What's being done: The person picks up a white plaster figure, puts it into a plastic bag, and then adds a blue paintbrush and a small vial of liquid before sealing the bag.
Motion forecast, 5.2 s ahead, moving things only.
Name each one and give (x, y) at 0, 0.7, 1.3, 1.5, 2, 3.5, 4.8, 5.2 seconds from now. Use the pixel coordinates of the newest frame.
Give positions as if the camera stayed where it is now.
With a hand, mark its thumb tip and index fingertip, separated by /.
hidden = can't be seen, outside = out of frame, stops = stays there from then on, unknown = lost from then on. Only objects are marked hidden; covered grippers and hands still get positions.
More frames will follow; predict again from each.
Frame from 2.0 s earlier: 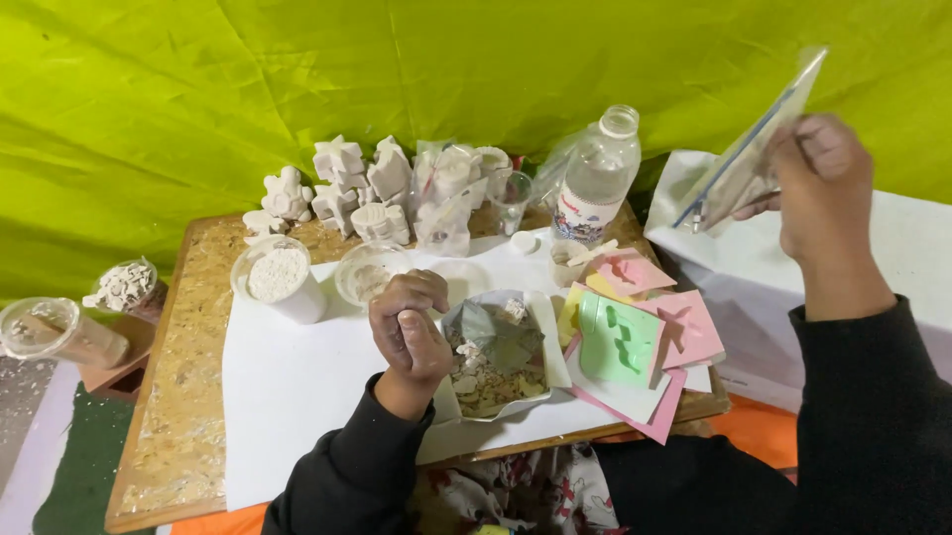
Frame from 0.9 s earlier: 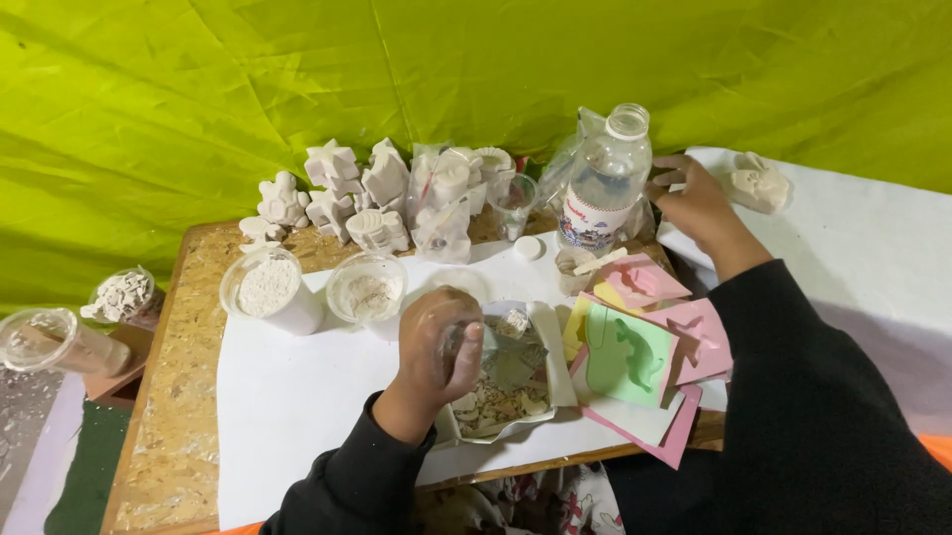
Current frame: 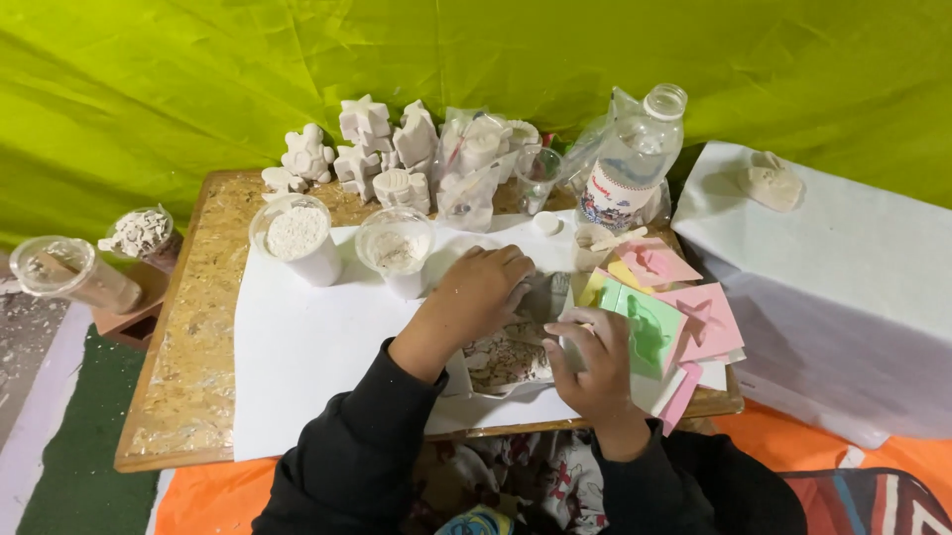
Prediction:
white paper tray of plaster scraps: (510, 342) (510, 342) (510, 342) (510, 342) (509, 329) (316, 360) (501, 356) (501, 356)
gray and white sandpaper piece: (535, 297) (506, 286) (523, 345) (522, 343) (509, 364) stops
small plaster-crusted plastic cup: (592, 247) (592, 247) (592, 247) (592, 247) (592, 247) (590, 240) (493, 305) (498, 321)
wooden craft stick: (619, 239) (619, 239) (619, 239) (619, 239) (619, 239) (622, 221) (500, 276) (514, 297)
left hand: (522, 287)/(529, 269) (485, 290)/(491, 273) (490, 348)/(504, 348) (484, 359)/(499, 333) (470, 349)/(447, 302) (250, 377)/(246, 335) (510, 347)/(506, 284) (514, 351)/(504, 315)
right hand: (545, 336)/(547, 325) (536, 332)/(536, 315) (564, 332)/(539, 334) (569, 335)/(536, 339) (566, 332)/(537, 307) (575, 257)/(595, 252) (502, 320)/(524, 252) (512, 296)/(522, 283)

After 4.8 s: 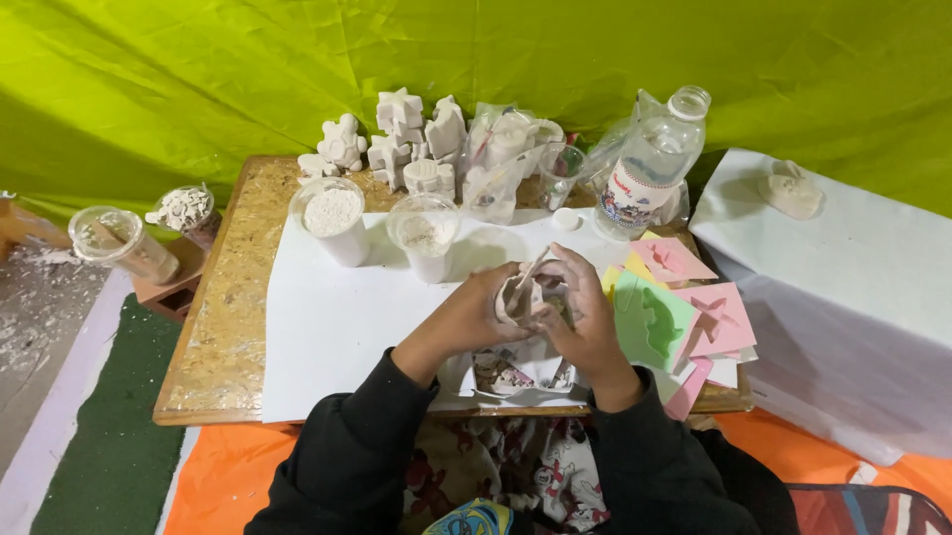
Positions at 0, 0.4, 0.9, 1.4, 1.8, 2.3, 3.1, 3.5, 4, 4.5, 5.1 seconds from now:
small plaster-crusted plastic cup: (522, 299) (525, 314) (518, 312) (517, 311) (515, 313) (503, 311) (517, 306) stops
wooden craft stick: (531, 270) (544, 291) (537, 301) (536, 298) (541, 295) (541, 297) (560, 304) (563, 311) (568, 308) (569, 298) (555, 303)
left hand: (535, 340)/(535, 281) (539, 345)/(532, 310) (546, 333)/(538, 311) (542, 316)/(537, 308) (542, 331)/(537, 309) (533, 309)/(528, 308) (531, 341)/(530, 286) (528, 339)/(524, 311) (537, 343)/(531, 303) (530, 321)/(538, 296) (527, 320)/(535, 296)
right hand: (531, 312)/(555, 250) (542, 291)/(551, 279) (527, 291)/(536, 283) (551, 292)/(554, 288) (565, 281)/(552, 281) (561, 290)/(552, 281) (571, 304)/(588, 295) (565, 309)/(581, 305) (573, 305)/(585, 301) (578, 297)/(592, 294) (566, 295)/(581, 293)

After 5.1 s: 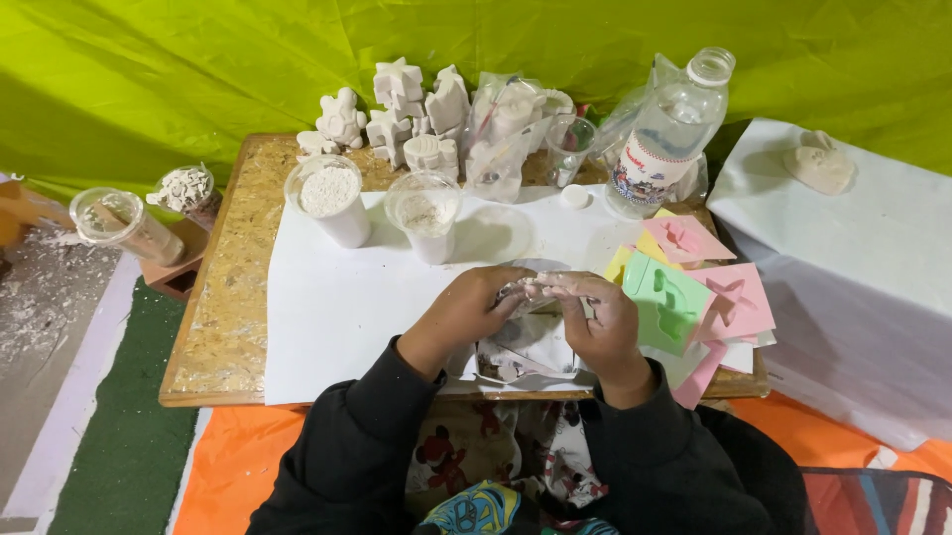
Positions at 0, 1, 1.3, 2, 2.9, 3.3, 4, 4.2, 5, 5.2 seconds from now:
wooden craft stick: (553, 285) (569, 279) (568, 282) (552, 288) (534, 297) (543, 293) (558, 285) (555, 285) (582, 285) (570, 290)
left hand: (527, 303)/(536, 278) (530, 315)/(547, 263) (525, 306)/(538, 278) (533, 319)/(545, 280) (522, 312)/(539, 291) (511, 310)/(541, 285) (527, 301)/(529, 273) (523, 300)/(532, 265) (540, 324)/(536, 265) (543, 325)/(532, 273)
right hand: (567, 276)/(582, 274) (581, 275)/(592, 275) (573, 277)/(587, 277) (578, 280)/(591, 283) (548, 307)/(555, 311) (531, 325)/(526, 329) (582, 282)/(598, 285) (575, 282)/(589, 285) (605, 277)/(630, 272) (590, 283)/(615, 275)

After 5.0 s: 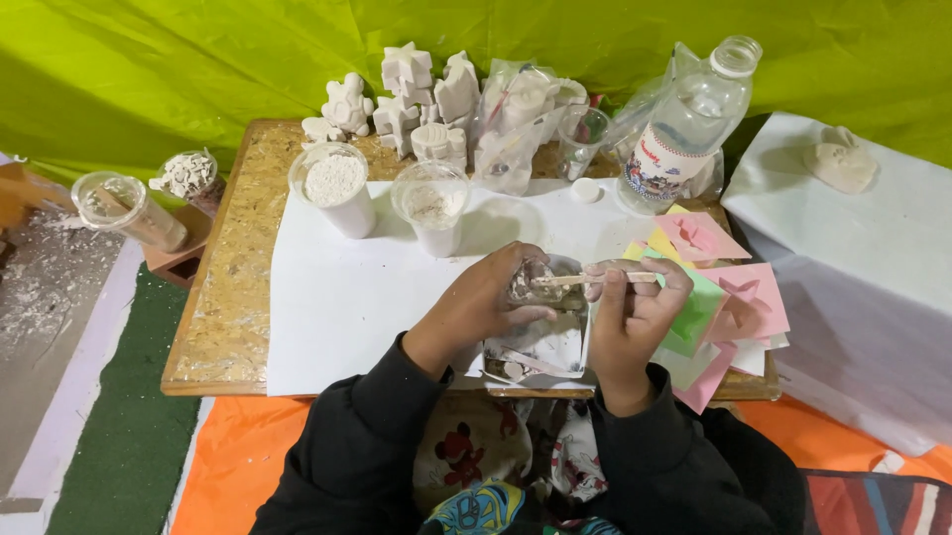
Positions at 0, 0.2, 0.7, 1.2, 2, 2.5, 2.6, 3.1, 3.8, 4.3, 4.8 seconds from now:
small plaster-crusted plastic cup: (531, 284) (532, 285) (524, 286) (517, 282) (520, 268) (523, 278) (523, 277) (522, 283) (530, 285) (529, 284) (527, 272)
wooden craft stick: (592, 278) (580, 282) (575, 288) (584, 278) (561, 266) (567, 274) (565, 277) (560, 290) (567, 291) (566, 293) (566, 280)
left hand: (547, 317)/(544, 257) (550, 318)/(540, 265) (527, 301)/(530, 262) (540, 302)/(518, 251) (525, 284)/(515, 235) (538, 314)/(525, 253) (535, 311)/(520, 259) (533, 312)/(510, 266) (539, 308)/(514, 265) (541, 310)/(510, 265) (532, 298)/(506, 249)
right hand: (616, 271)/(641, 265) (600, 276)/(627, 268) (592, 282)/(609, 275) (610, 269)/(621, 263) (584, 280)/(591, 285) (585, 281)/(593, 286) (581, 285)/(590, 289) (576, 293)/(586, 297) (581, 290)/(593, 294) (583, 292)/(596, 296) (596, 284)/(610, 289)

